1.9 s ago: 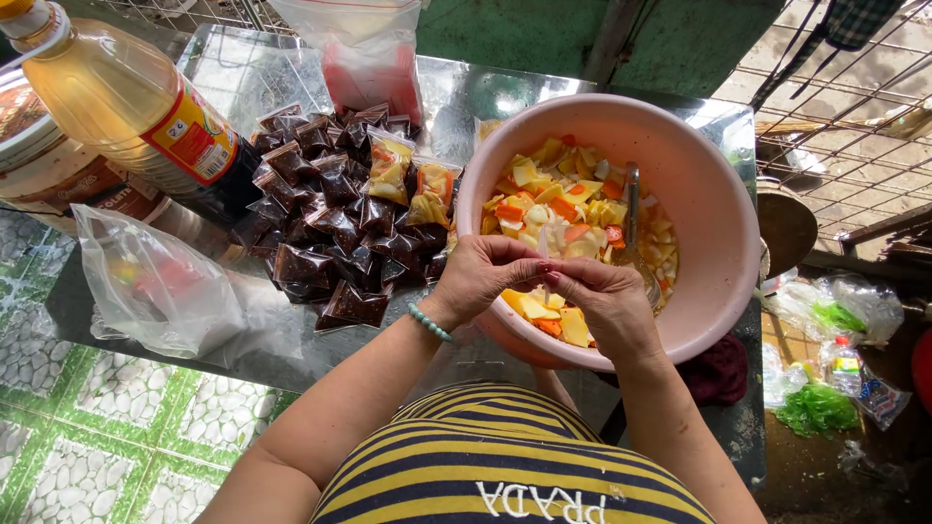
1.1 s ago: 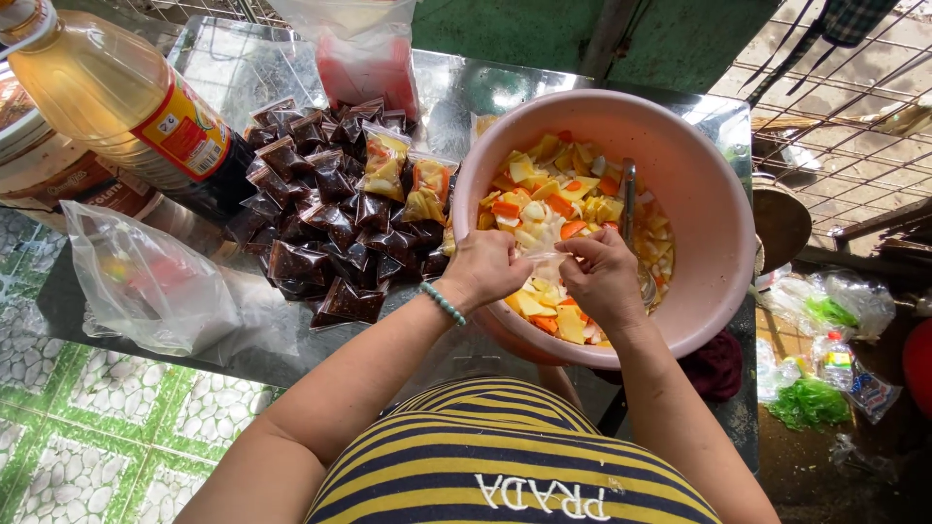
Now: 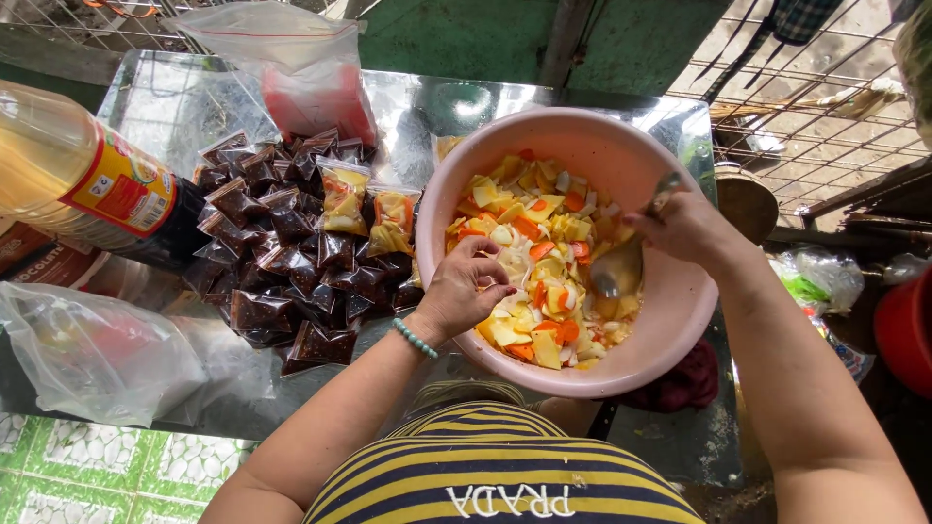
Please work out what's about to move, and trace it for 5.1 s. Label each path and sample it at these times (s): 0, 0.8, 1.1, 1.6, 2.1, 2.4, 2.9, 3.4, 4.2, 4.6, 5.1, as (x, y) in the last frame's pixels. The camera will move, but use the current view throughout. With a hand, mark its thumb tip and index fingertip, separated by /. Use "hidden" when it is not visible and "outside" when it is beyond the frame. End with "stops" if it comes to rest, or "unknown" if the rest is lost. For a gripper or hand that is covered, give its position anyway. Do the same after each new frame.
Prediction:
large metal spoon: (641, 233) (677, 237) (717, 220) (635, 263) (667, 240) (647, 246) (691, 233) (627, 276) (655, 271) (675, 251) (658, 258)
small clear zip bag: (510, 271) (528, 261) (543, 251) (525, 257) (522, 270) (531, 273) (535, 267) (526, 272) (529, 268) (514, 266) (527, 269)
left hand: (513, 290)/(503, 284) (529, 277)/(522, 273) (540, 263)/(533, 260) (533, 274)/(520, 264) (521, 295)/(513, 278) (523, 284)/(518, 280) (528, 277)/(524, 274) (526, 283)/(521, 274) (524, 296)/(520, 291) (513, 281)/(501, 269) (525, 272)/(522, 265)
right hand: (625, 233)/(636, 240) (717, 219)/(696, 231) (768, 185)/(733, 208) (645, 246)/(640, 253) (670, 225)/(673, 232) (647, 226)/(637, 236) (749, 210)/(719, 227) (634, 262)/(632, 262) (668, 246)/(652, 263) (718, 231)/(697, 242) (680, 260)/(672, 257)

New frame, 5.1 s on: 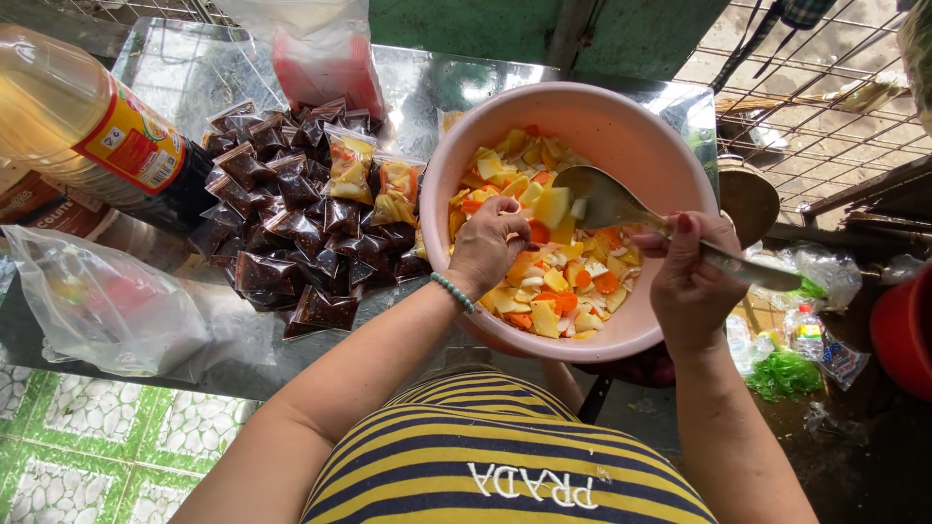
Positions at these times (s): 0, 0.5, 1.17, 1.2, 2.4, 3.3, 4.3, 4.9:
large metal spoon: (658, 226) (654, 266) (677, 293) stops
small clear zip bag: (530, 242) (530, 244) (522, 255) (522, 254) (519, 257) (527, 258) (517, 266) (519, 273)
left hand: (528, 244)/(525, 238) (522, 255)/(518, 249) (523, 269)/(516, 259) (522, 269)/(515, 258) (503, 257)/(505, 246) (525, 253)/(517, 248) (514, 265)/(521, 246) (510, 259)/(514, 254)
right hand: (680, 223)/(672, 223) (661, 254)/(662, 249) (535, 248)/(535, 236) (532, 250)/(531, 242) (542, 260)/(544, 253) (587, 260)/(585, 233) (537, 264)/(534, 259) (536, 261)/(536, 257)

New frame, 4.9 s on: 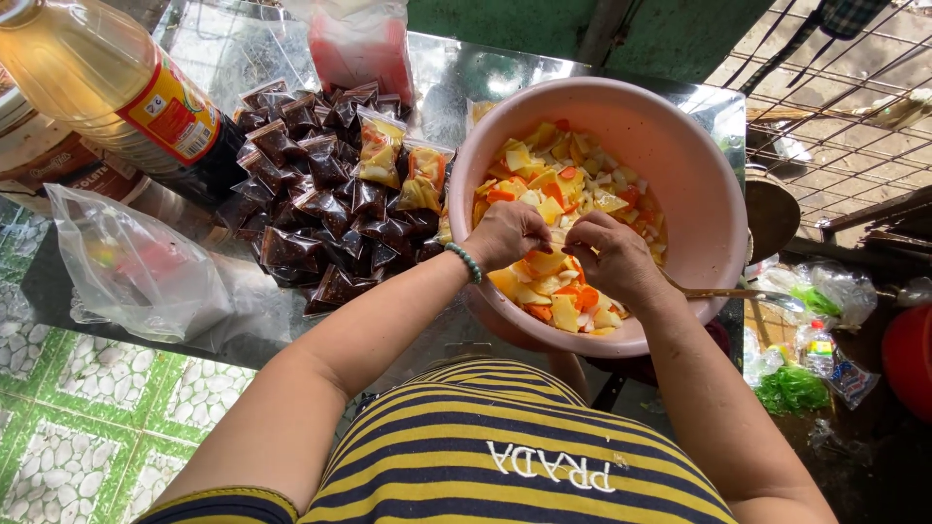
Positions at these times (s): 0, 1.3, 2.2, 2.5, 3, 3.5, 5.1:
small clear zip bag: (550, 259) (563, 253) (557, 255) (558, 256) (558, 241) (550, 210) (396, 156)
left hand: (541, 245)/(545, 240) (556, 244)/(556, 240) (545, 240)/(558, 235) (552, 232)/(554, 232) (547, 212)/(549, 220) (513, 168)/(512, 176) (149, 250)/(149, 231)
right hand: (570, 247)/(571, 243) (580, 251)/(584, 226) (575, 241)/(574, 227) (567, 243)/(570, 221) (573, 236)/(581, 218) (597, 211)/(602, 201) (557, 250)/(562, 244)

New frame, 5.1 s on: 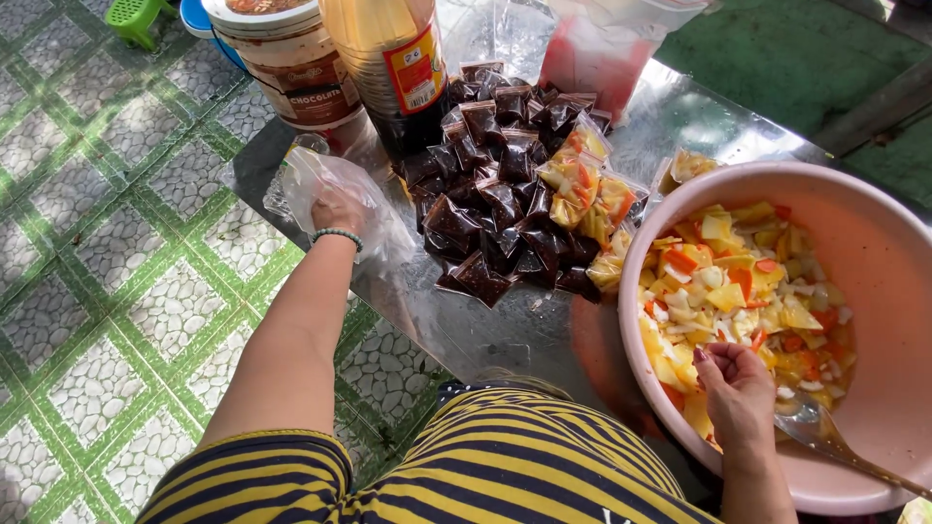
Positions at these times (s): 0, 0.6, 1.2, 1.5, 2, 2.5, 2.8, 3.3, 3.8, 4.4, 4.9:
small clear zip bag: hidden hidden hidden (568, 323) (641, 322) (649, 289) (649, 294) (658, 319) (677, 339) (759, 367) (741, 349)
stack of empty clear zip bags: hidden (321, 169) (581, 369) (606, 394) stops
left hand: (319, 186)/(325, 170) (312, 149)/(303, 132) (588, 348)/(566, 320) (562, 324)/(557, 315) (654, 319)/(645, 287) (670, 314)/(674, 314) (670, 324)/(677, 321) (667, 336)/(668, 337) (676, 347)/(657, 355) (739, 378)/(738, 362) (731, 353)/(722, 341)
right hand: (699, 353)/(707, 349) (692, 360)/(698, 352) (701, 357)/(709, 352) (702, 355)/(709, 351) (662, 342)/(666, 325) (686, 353)/(689, 326) (688, 356)/(686, 333) (679, 352)/(676, 338) (703, 341)/(715, 328) (822, 384)/(846, 379) outside

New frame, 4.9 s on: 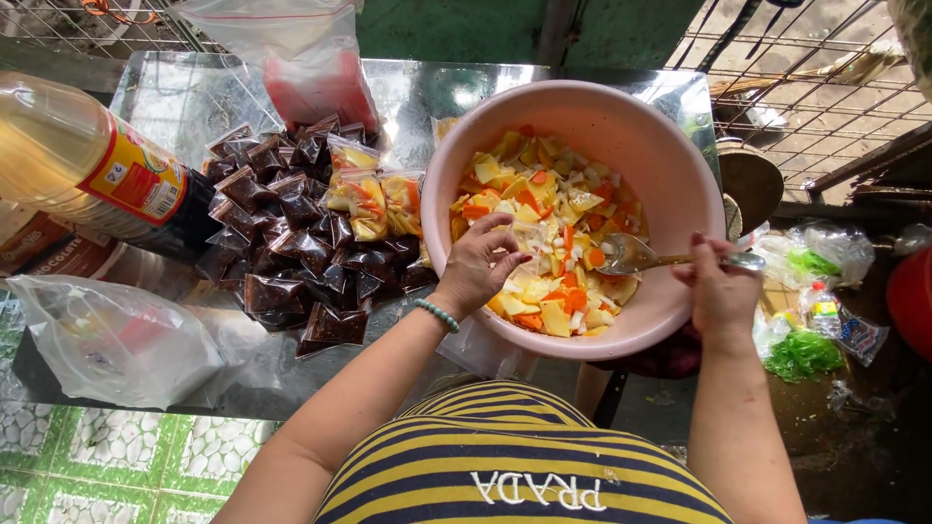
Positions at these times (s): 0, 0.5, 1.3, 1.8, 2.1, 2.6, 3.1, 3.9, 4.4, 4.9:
large metal spoon: (670, 261) (653, 198) (684, 183) (631, 169) (619, 187) (660, 218) (680, 226) (644, 222) (668, 240) (642, 248)
small clear zip bag: (530, 250) (530, 246) (531, 237) (522, 247) (517, 239) (509, 242) (530, 245) (527, 242) (524, 239) (532, 244)
left hand: (525, 258)/(516, 252) (523, 257)/(515, 249) (530, 239)/(529, 235) (530, 233)/(525, 226) (522, 227)/(513, 218) (511, 255)/(499, 244) (524, 248)/(517, 241) (528, 233)/(528, 230) (524, 239)/(519, 235) (522, 250)/(517, 245)
right hand: (703, 238)/(703, 239) (660, 182)/(654, 186) (716, 133)/(690, 167) (627, 148)/(625, 156) (630, 164)/(627, 179) (665, 186)/(673, 202) (722, 203)/(700, 215) (675, 239)/(667, 227) (684, 230)/(684, 228) (649, 228)/(643, 235)

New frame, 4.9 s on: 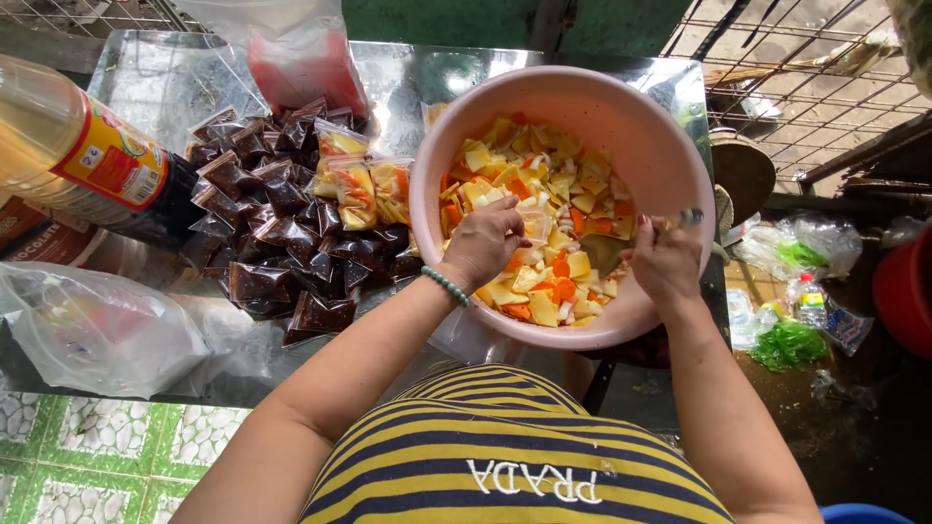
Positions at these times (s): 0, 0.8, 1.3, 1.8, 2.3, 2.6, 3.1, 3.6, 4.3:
large metal spoon: (641, 240) (666, 212) (623, 238) (671, 286) (594, 210) stops
left hand: (522, 238)/(517, 233) (537, 235)/(528, 229) (526, 238)/(520, 231) (522, 250)/(518, 246) (526, 258)/(524, 249) (528, 259)/(525, 250) (521, 253)/(516, 247) (511, 206)/(517, 211) (502, 223)/(509, 233)
right hand: (648, 220)/(642, 227) (703, 207)/(678, 207) (641, 259)/(634, 242) (706, 270)/(720, 268) (541, 236)/(542, 224) (552, 243)/(539, 236) (538, 247)/(536, 232) (543, 255)/(543, 250) (547, 258)/(545, 229)

